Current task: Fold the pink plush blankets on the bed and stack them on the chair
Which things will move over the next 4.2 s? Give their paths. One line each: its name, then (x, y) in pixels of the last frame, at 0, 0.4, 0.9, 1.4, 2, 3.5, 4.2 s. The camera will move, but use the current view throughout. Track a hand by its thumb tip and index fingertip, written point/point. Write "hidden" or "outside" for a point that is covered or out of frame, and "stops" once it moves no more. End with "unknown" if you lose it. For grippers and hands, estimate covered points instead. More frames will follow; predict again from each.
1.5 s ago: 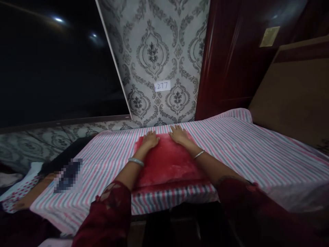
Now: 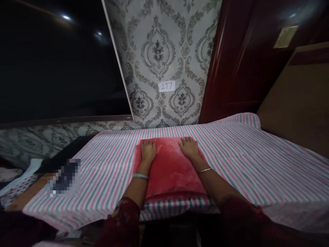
left hand: (152, 145)/(151, 144) (141, 148)/(137, 150) (135, 147)/(135, 151) (156, 158)/(151, 148) (149, 156)/(146, 149) (140, 148)/(138, 148) (144, 149)/(143, 150)
right hand: (179, 143)/(180, 141) (169, 152)/(172, 149) (170, 150)/(168, 151) (168, 152)/(169, 143) (155, 150)/(155, 144) (156, 154)/(154, 148) (143, 151)/(137, 145)

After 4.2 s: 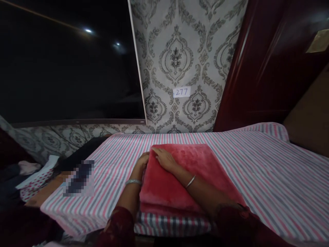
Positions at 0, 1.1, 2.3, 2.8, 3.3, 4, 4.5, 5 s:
pink plush blanket: (185, 178) (179, 178) (185, 173) (185, 173) (186, 175) (191, 152) (183, 189) (184, 188)
left hand: (159, 154)/(157, 155) (163, 146)/(159, 139) (182, 187)/(180, 169) (181, 192)/(181, 175) (152, 201)/(161, 185) (140, 125)/(139, 114) (156, 152)/(154, 150) (157, 144)/(155, 142)
right hand: (158, 155)/(152, 149) (170, 150)/(168, 144) (203, 189)/(200, 172) (206, 195)/(201, 177) (238, 211)/(221, 188) (262, 123)/(254, 110) (206, 146)/(208, 150) (206, 141)/(204, 142)

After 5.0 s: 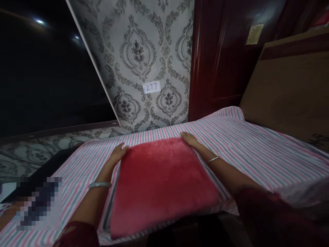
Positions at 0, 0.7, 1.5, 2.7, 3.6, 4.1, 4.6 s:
left hand: (131, 146)/(130, 144) (155, 155)/(151, 148) (151, 153)/(147, 145) (139, 157)/(135, 150) (158, 162)/(154, 153) (132, 155)/(129, 157) (129, 152)/(125, 150)
right hand: (179, 133)/(177, 134) (161, 149)/(161, 145) (165, 144)/(164, 140) (174, 147)/(173, 142) (160, 157)/(157, 150) (183, 144)/(187, 143) (179, 146)/(179, 146)

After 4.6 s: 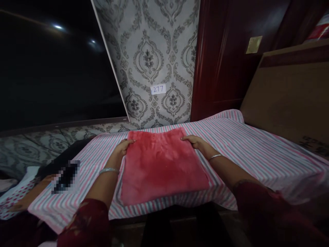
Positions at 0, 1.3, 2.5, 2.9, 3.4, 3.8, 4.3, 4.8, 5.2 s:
pink plush blanket: (162, 165) (159, 164) (160, 165) (159, 166) (161, 166) (157, 166) (156, 166) (156, 169) (155, 166)
left hand: (137, 142)/(135, 141) (164, 176)/(163, 163) (159, 179)/(159, 168) (150, 186)/(150, 170) (157, 187)/(150, 171) (148, 183)/(148, 169) (190, 182)/(188, 165) (192, 186)/(189, 170) (192, 186)/(190, 168)
right hand: (180, 140)/(180, 141) (158, 153)/(151, 148) (146, 148)/(141, 143) (136, 160)/(130, 154) (136, 151)/(133, 149) (141, 149)/(138, 144) (166, 152)/(161, 145) (165, 140)/(163, 138) (165, 139)/(164, 137)

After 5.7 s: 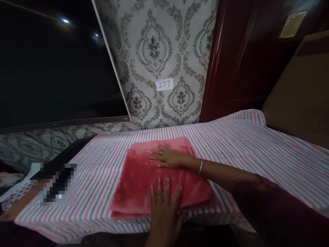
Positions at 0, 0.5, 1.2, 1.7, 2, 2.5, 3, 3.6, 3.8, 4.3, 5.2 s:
left hand: (178, 208)/(180, 186) (179, 211)/(180, 188) (146, 193)/(145, 177) (147, 197)/(147, 180) (147, 195)/(146, 179) (145, 192)/(143, 178) (202, 210)/(201, 186) (202, 213)/(201, 189) (203, 214)/(202, 189) (183, 213)/(179, 190) (172, 210)/(173, 189)
right hand: (157, 167)/(149, 157) (154, 151)/(152, 144) (135, 168)/(129, 161) (131, 154)/(130, 151) (131, 152)/(131, 147) (156, 172)/(151, 161) (174, 164)/(168, 154) (174, 144)/(173, 139) (173, 145)/(171, 138) (162, 173)/(153, 163) (153, 155)/(149, 146)

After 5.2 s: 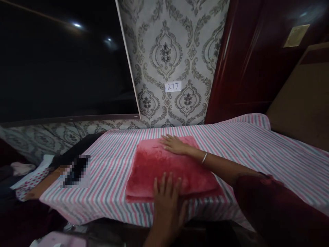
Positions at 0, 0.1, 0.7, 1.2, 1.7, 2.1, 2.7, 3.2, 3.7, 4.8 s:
left hand: (179, 197)/(180, 178) (174, 193)/(174, 175) (171, 198)/(166, 178) (161, 192)/(160, 177) (154, 190)/(150, 176) (154, 190)/(149, 175) (150, 186)/(148, 174) (210, 200)/(205, 178) (205, 201)/(206, 182) (183, 172)/(188, 161)
right hand: (162, 149)/(158, 141) (158, 155)/(152, 148) (146, 150)/(144, 144) (143, 151)/(141, 145) (137, 160)/(133, 155) (137, 147)/(136, 147) (164, 159)/(158, 152) (180, 161)/(173, 154) (178, 143)/(176, 138) (174, 194)/(163, 179)

